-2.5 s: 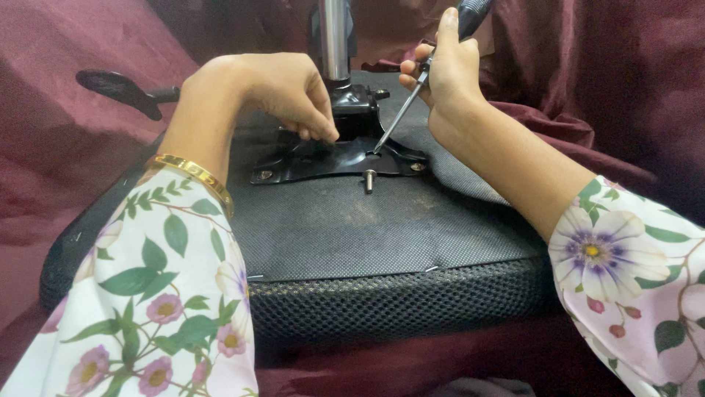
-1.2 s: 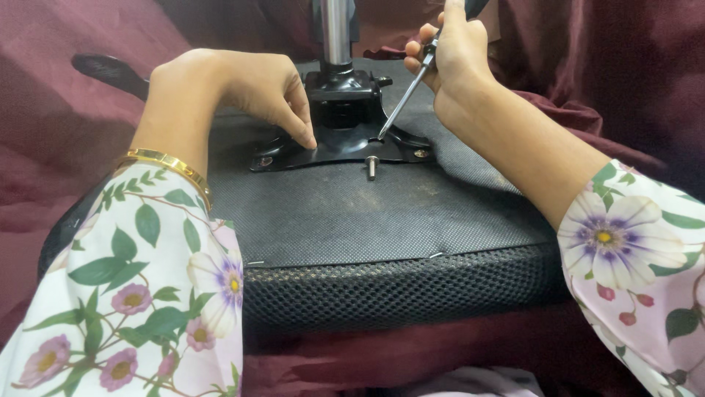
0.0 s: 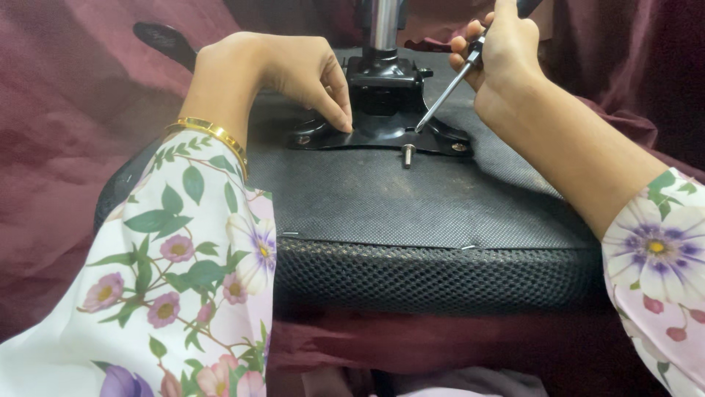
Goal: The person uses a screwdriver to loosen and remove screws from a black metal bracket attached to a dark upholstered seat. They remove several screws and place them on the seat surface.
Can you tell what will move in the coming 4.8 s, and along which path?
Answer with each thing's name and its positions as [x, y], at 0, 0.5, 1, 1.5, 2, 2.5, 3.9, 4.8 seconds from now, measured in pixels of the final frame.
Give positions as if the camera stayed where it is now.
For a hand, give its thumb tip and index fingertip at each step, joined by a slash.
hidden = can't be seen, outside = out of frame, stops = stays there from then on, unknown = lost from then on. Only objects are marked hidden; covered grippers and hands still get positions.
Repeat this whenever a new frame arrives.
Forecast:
black-handled screwdriver: [477, 50] [478, 48] [479, 48] [480, 45] [485, 37] [479, 36] stops
left hand: [340, 129]/[342, 123] [344, 133]/[344, 122] [340, 133]/[346, 126] [344, 133]/[346, 122] [332, 125]/[339, 111] [342, 132]/[348, 118] [455, 104]/[456, 96] [478, 84]/[462, 86]
right hand: outside/[490, 23] outside/[491, 19] outside/[493, 19] [507, 5]/[491, 12] outside/[488, 7] outside/[478, 10] outside outside

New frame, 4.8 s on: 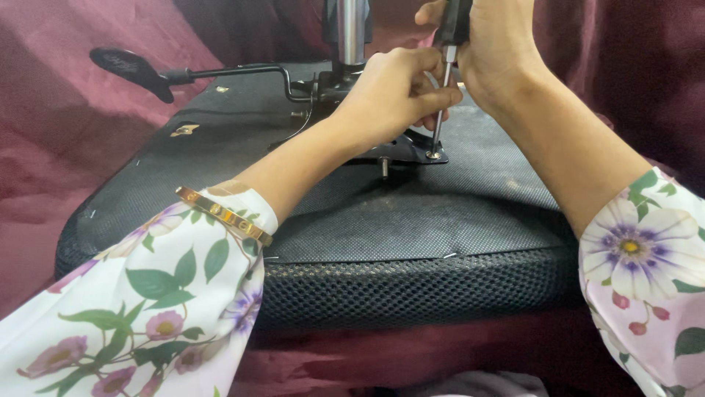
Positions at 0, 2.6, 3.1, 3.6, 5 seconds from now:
black-handled screwdriver: [452, 42] [435, 47] [443, 42] [442, 37] [443, 29]
left hand: [458, 95]/[441, 97] [464, 8]/[412, 15] [457, 4]/[440, 11] [468, 5]/[420, 4] [459, 27]/[446, 11]

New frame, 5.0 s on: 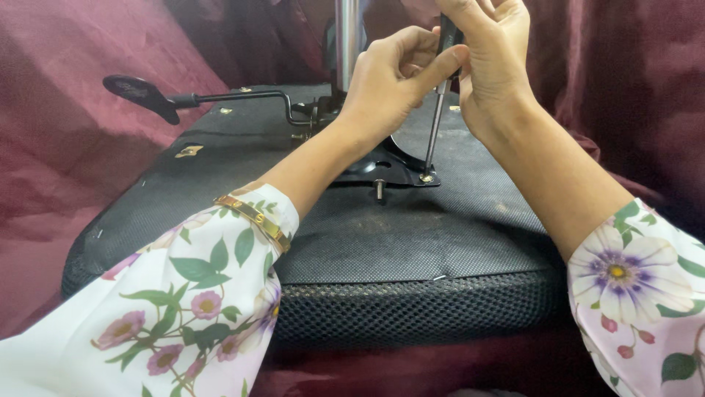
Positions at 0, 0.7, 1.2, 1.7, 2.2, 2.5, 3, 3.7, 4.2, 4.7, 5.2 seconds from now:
left hand: [460, 60]/[448, 44] [465, 59]/[430, 61] [459, 53]/[454, 41] [466, 57]/[454, 41] [463, 62]/[450, 39] [468, 65]/[452, 41] [469, 61]/[453, 45] [469, 60]/[456, 44] [472, 70]/[431, 57] [465, 45]/[442, 62] [468, 57]/[445, 60]
right hand: outside/[459, 5] outside/[458, 9] outside [449, 8]/[458, 2] outside/[463, 2] outside/[462, 5] outside/[465, 3] outside/[464, 3] outside outside/[444, 4] outside/[446, 3]

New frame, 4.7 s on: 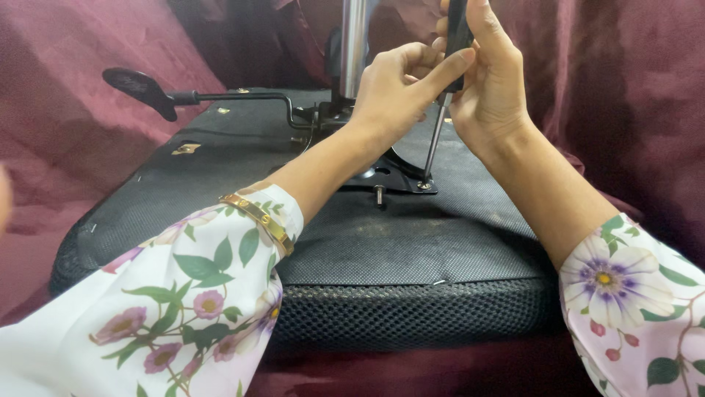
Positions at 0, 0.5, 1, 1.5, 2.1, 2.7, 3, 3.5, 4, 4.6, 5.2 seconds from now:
left hand: [470, 59]/[446, 74] [472, 71]/[448, 72] [475, 70]/[449, 71] [473, 71]/[449, 70] [472, 71]/[448, 68] [473, 72]/[447, 71] [472, 72]/[446, 70] [473, 73]/[448, 70] [474, 71]/[448, 72] [476, 74]/[449, 72] [477, 77]/[446, 75]

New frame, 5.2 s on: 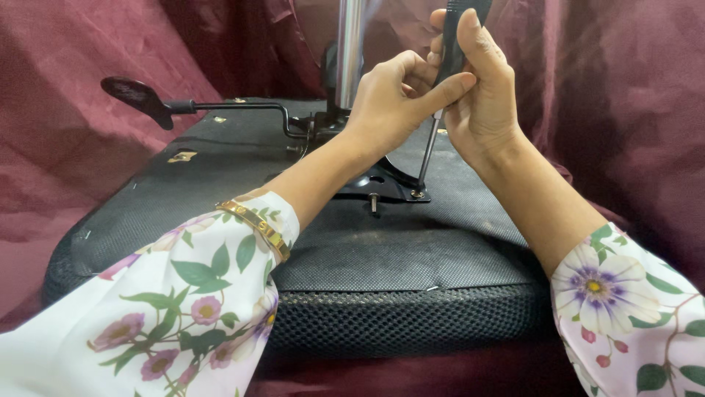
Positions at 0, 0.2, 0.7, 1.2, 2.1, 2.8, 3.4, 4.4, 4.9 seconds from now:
left hand: [467, 87]/[437, 84] [467, 86]/[435, 84] [468, 86]/[434, 85] [469, 91]/[435, 89] [473, 97]/[438, 89] [470, 86]/[453, 74] [456, 91]/[427, 85] [455, 88]/[443, 90] [461, 80]/[443, 95]
right hand: [478, 19]/[440, 23] [479, 20]/[441, 23] [479, 12]/[442, 20] [480, 17]/[443, 26] [484, 26]/[449, 31] [482, 19]/[443, 25] [445, 43]/[434, 44] [451, 49]/[439, 58] [470, 38]/[430, 53]

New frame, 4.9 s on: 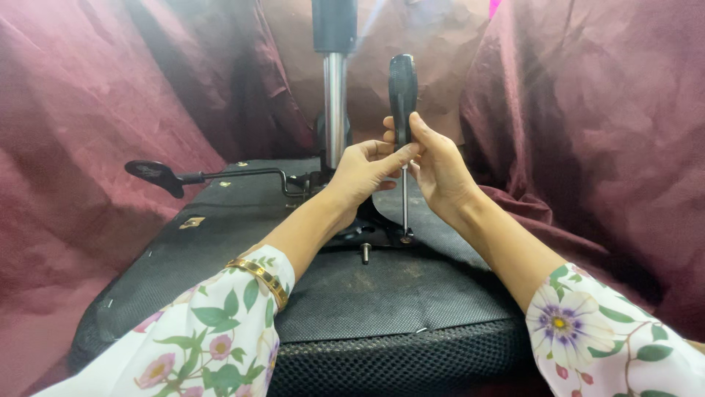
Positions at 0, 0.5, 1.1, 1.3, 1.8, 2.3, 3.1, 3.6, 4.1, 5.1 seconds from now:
left hand: [414, 148]/[407, 155] [418, 157]/[399, 162] [412, 146]/[407, 156] [415, 149]/[402, 149] [407, 143]/[411, 151] [416, 151]/[401, 151] [417, 151]/[395, 152] [406, 151]/[408, 159] [411, 151]/[392, 157] [414, 163]/[388, 155]
right hand: [418, 117]/[391, 126] [405, 124]/[390, 121] [413, 116]/[403, 122] [411, 118]/[397, 118] [415, 116]/[394, 114] [405, 124]/[393, 120] [410, 118]/[388, 119] [404, 123]/[389, 116] stops

